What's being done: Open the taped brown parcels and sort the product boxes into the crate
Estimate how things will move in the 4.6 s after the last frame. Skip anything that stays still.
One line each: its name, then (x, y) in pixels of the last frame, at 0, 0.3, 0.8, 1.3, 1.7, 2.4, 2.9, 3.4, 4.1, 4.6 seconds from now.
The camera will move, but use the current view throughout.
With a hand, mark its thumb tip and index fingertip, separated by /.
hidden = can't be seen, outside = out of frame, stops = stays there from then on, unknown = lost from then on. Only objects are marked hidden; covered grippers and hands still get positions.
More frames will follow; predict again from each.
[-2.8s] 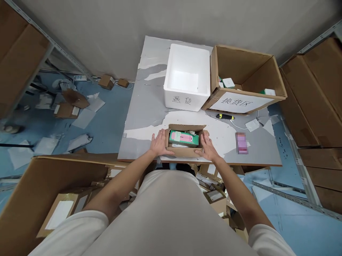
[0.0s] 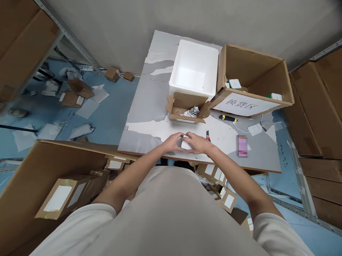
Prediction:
green and white product box: (185, 143) (184, 142) (186, 142) (187, 141) (187, 142) (186, 143) (188, 141) (203, 142) stops
light green bottle: hidden hidden hidden hidden (187, 142) (187, 143) (204, 131) (198, 121) (203, 121) (204, 122)
left hand: (185, 152)/(186, 137) (184, 149)/(185, 137) (185, 150)/(184, 135) (186, 150)/(186, 136) (184, 150)/(186, 134) (186, 149)/(187, 135) (190, 155)/(183, 128) (201, 149)/(189, 139) (196, 147)/(192, 132) (184, 140)/(196, 137)
right hand: (188, 152)/(182, 142) (191, 147)/(188, 141) (191, 148)/(187, 145) (195, 149)/(188, 147) (191, 149)/(190, 137) (188, 145)/(190, 138) (217, 129)/(217, 119) (215, 93)/(205, 92) (221, 99)/(220, 97) (228, 100)/(215, 95)

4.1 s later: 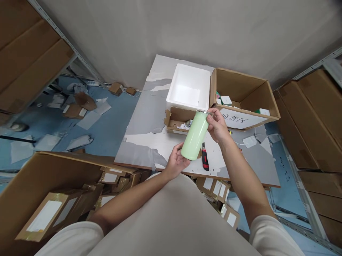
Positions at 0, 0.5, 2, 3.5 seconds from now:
green and white product box: (194, 155) (194, 155) (181, 155) (182, 155)
light green bottle: (195, 135) (196, 136) (195, 152) hidden
left hand: (188, 159)/(185, 144) (177, 153)/(189, 150) (184, 167)/(180, 144) (179, 161)/(183, 147)
right hand: (208, 116)/(209, 114) (213, 117)/(204, 112) (204, 162)/(202, 146) (185, 168)/(180, 154)

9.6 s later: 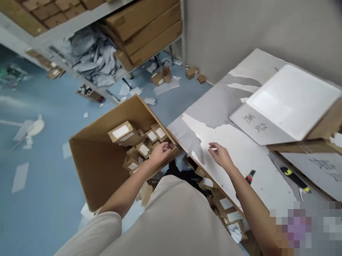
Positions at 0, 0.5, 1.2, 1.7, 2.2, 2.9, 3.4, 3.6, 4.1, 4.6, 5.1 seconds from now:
long taped brown parcel with white label: (121, 132) (121, 132) (120, 132) (134, 146) (138, 148) stops
small taped brown parcel with white labels: (160, 132) (160, 132) (160, 132) (160, 132) (160, 132) (159, 132) (157, 133) (158, 133) (158, 133) (146, 130) (147, 134)
left hand: (170, 150)/(169, 144) (120, 146)/(118, 148) (112, 136)/(114, 137) (129, 153)/(127, 153) (134, 155)/(134, 154) (135, 155)/(135, 150) (138, 154)/(134, 149) stops
right hand: (210, 149)/(208, 144) (147, 136)/(149, 130) (127, 131)/(132, 127) (139, 142)/(144, 138) (143, 147)/(146, 142) (157, 138)/(161, 133) (160, 138)/(159, 132) (161, 136)/(160, 131) (158, 138)/(161, 128) (147, 138)/(148, 129) (150, 140)/(150, 133)

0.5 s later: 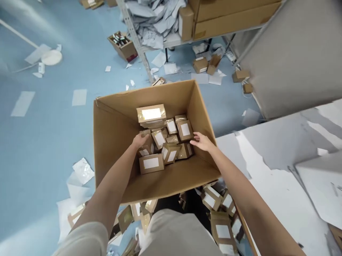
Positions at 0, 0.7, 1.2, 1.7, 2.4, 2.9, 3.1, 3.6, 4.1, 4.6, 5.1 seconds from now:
long taped brown parcel with white label: (151, 114) (150, 114) (161, 138) (158, 137) stops
small taped brown parcel with white labels: (185, 129) (185, 129) (185, 129) (185, 129) (184, 129) (182, 129) (183, 129) (183, 129) (172, 120) (170, 124) (165, 123)
left hand: (150, 135)/(145, 134) (141, 116)/(141, 116) (152, 144)/(149, 142) (151, 142)/(151, 141) (152, 144)/(153, 137) (155, 143)/(152, 137) (156, 143)/(153, 137) (155, 143)/(152, 137) (155, 144)/(152, 138) (155, 144)/(152, 138) (146, 136)/(143, 135)
right hand: (190, 142)/(192, 134) (159, 117)/(164, 113) (169, 136)/(174, 133) (164, 139)/(167, 134) (180, 135)/(186, 132) (183, 137)/(185, 129) (186, 136)/(186, 130) (181, 135)/(188, 126) (169, 129)/(174, 120) (170, 133)/(172, 124) (165, 119)/(169, 116)

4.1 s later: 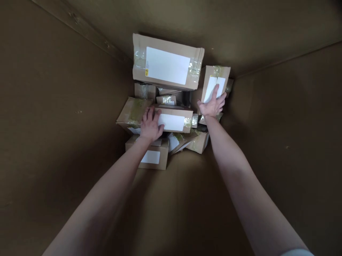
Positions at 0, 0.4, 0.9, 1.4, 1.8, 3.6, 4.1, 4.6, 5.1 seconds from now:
small taped brown parcel with white labels: (214, 87) (202, 92) stops
wide taped brown parcel with white labels: (149, 155) (149, 155) (149, 155) (149, 155) (147, 153) (173, 32) stops
left hand: (163, 126)/(160, 112) (163, 126)/(160, 111) (149, 105)/(142, 98) (139, 139)/(136, 137) (133, 149)/(130, 146) (119, 39)/(126, 35) (154, 122)/(146, 116) (162, 133)/(156, 122) (159, 131)/(154, 119)
right hand: (198, 102)/(218, 88) (195, 108)/(205, 92) (212, 82)/(219, 76) (176, 141)/(182, 136) (163, 150)/(166, 147) unknown

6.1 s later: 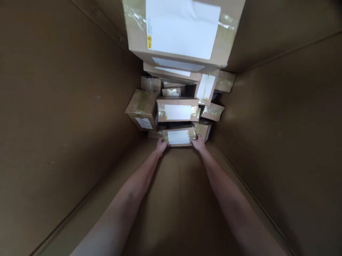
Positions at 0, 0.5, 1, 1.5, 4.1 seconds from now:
taped brown parcel with white label: (179, 137) (208, 250) hidden hidden hidden
right hand: (190, 139)/(194, 133) (229, 229)/(242, 199) unknown

